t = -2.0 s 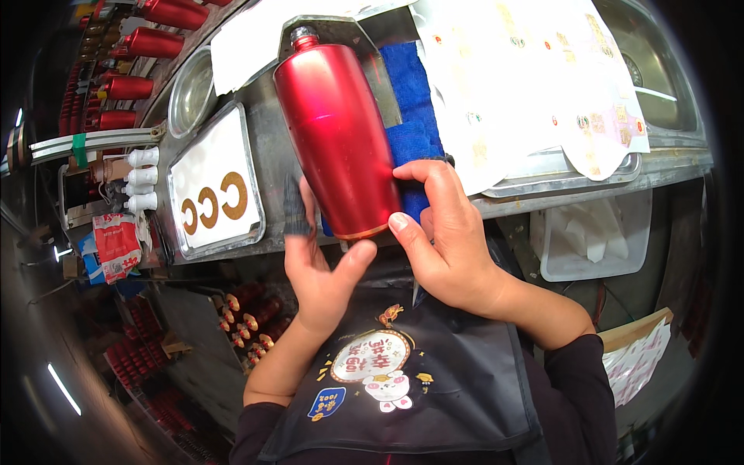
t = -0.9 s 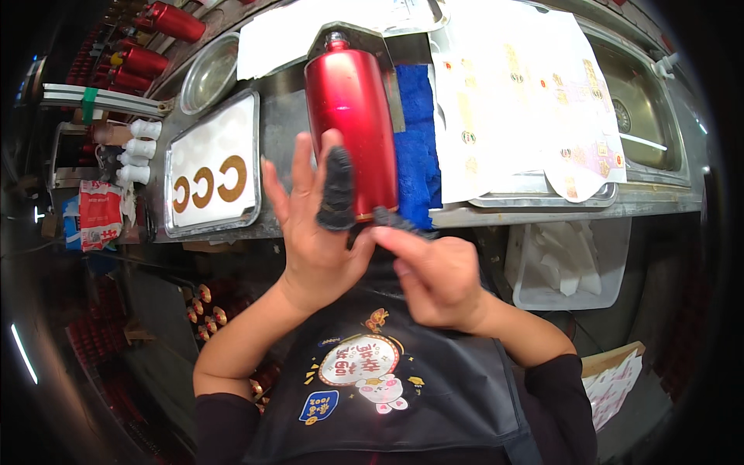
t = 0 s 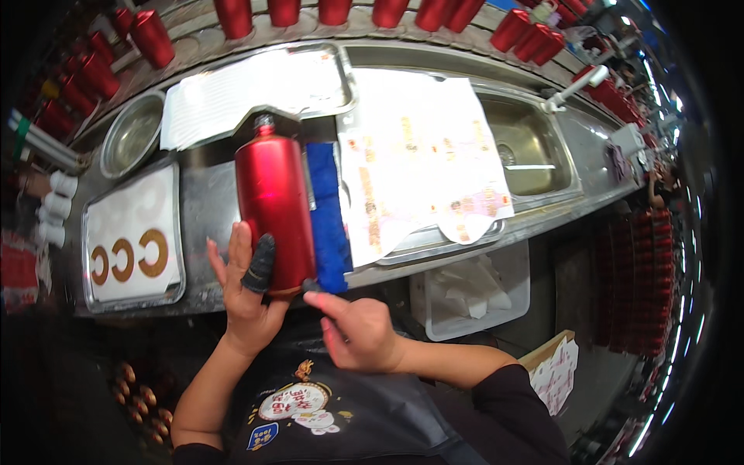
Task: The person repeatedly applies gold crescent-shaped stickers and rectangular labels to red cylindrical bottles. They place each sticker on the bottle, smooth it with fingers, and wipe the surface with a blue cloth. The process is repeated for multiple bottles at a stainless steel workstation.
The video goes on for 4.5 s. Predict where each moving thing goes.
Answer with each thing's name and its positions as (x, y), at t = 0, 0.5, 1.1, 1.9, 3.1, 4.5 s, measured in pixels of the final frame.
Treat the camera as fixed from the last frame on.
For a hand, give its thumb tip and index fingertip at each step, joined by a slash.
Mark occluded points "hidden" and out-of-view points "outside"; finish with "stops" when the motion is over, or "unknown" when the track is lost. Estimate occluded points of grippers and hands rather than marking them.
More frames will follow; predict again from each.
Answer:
gold lettered label decal: (458, 143) (458, 143) (432, 117) (417, 95) (265, 204) (267, 203)
dark blue squeegee card: hidden hidden (444, 122) (441, 103) (300, 133) hidden
left hand: (285, 281)/(267, 235) (285, 282)/(258, 237) (294, 294)/(260, 242) (303, 293)/(296, 260) (259, 251)/(248, 223) (280, 261)/(253, 183)
right hand: (329, 320)/(311, 296) (394, 200)/(388, 183) (418, 97)/(434, 79) (426, 69)/(429, 67) (270, 155)/(266, 145) (305, 257)/(285, 183)

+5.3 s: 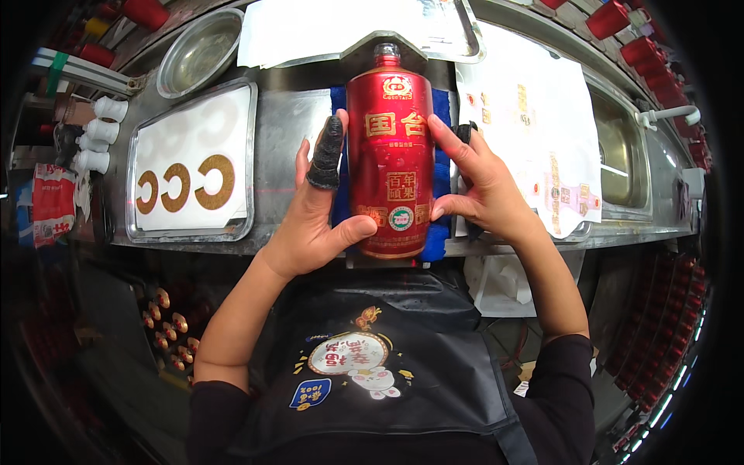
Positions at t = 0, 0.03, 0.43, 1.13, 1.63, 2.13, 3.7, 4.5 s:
left hand: (376, 230)/(338, 122) (376, 231)/(338, 122) (386, 231)/(362, 125) (378, 223)/(351, 126) (379, 228)/(348, 127) (394, 230)/(387, 146) (392, 235)/(378, 146) (377, 232)/(359, 141)
right hand: (427, 221)/(425, 121) (427, 220)/(425, 119) (428, 214)/(438, 101) (412, 238)/(412, 137) (411, 238)/(412, 136) (411, 222)/(405, 125) (411, 207)/(411, 120) (416, 228)/(416, 144)

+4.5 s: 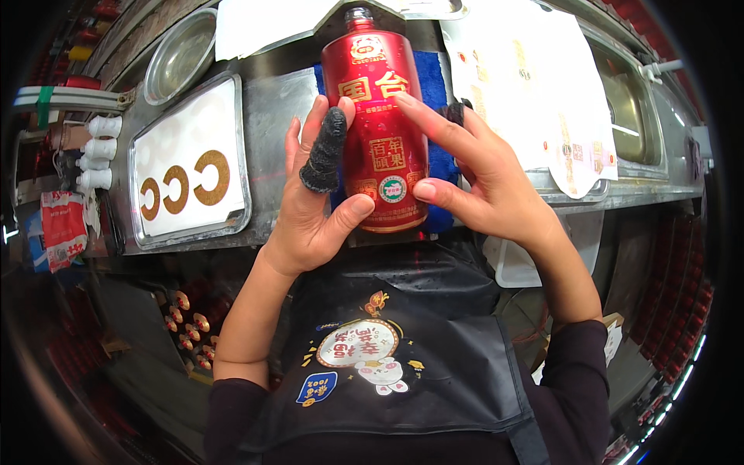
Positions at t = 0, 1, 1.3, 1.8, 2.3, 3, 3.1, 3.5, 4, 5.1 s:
red bottle: (377, 126) (377, 127) (377, 124) (382, 125) (380, 128) (372, 123) (372, 123) (372, 127) (359, 128) (384, 115)
gold lettered label decal: (381, 128) (383, 129) (384, 133) (395, 142) (389, 142) (378, 133) (378, 133) (367, 132) (334, 136) (416, 119)
dark blue squeegee card: hidden hidden (511, 108) (413, 38) (430, 91) (390, 237) (394, 248) (430, 224) (421, 192) (387, 232)
left hand: (374, 206)/(342, 110) (366, 207)/(332, 113) (379, 219)/(321, 114) (385, 227)/(324, 121) (382, 225)/(328, 119) (340, 213)/(296, 125) (343, 227)/(299, 126) (395, 223)/(340, 120) (382, 225)/(343, 138) (404, 211)/(331, 121)
right hand: (416, 197)/(405, 107) (421, 211)/(412, 110) (517, 78)/(501, 59) (377, 72)/(353, 31) (428, 80)/(442, 52) (400, 245)/(402, 248) (400, 244)/(400, 242) (425, 230)/(424, 217) (416, 190)/(431, 171) (383, 227)/(383, 209)

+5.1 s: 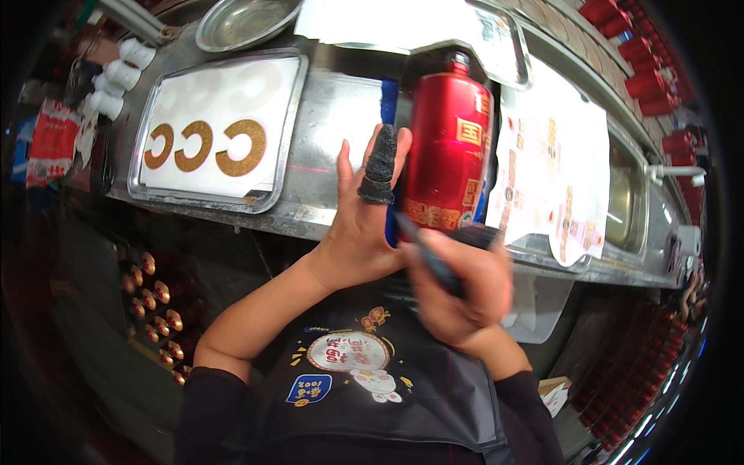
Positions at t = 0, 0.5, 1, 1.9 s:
gold lettered label decal: (472, 165) (456, 208) (456, 208) (468, 170)
dark blue squeegee card: (428, 256) (473, 170) (459, 167) (480, 233)
left hand: (432, 241)/(405, 140) (436, 245)/(409, 139) (404, 190)/(390, 126) (438, 248)/(448, 161)
right hand: (419, 250)/(437, 235) (473, 180)/(483, 158) (448, 200)/(455, 176) (465, 258)/(470, 250)

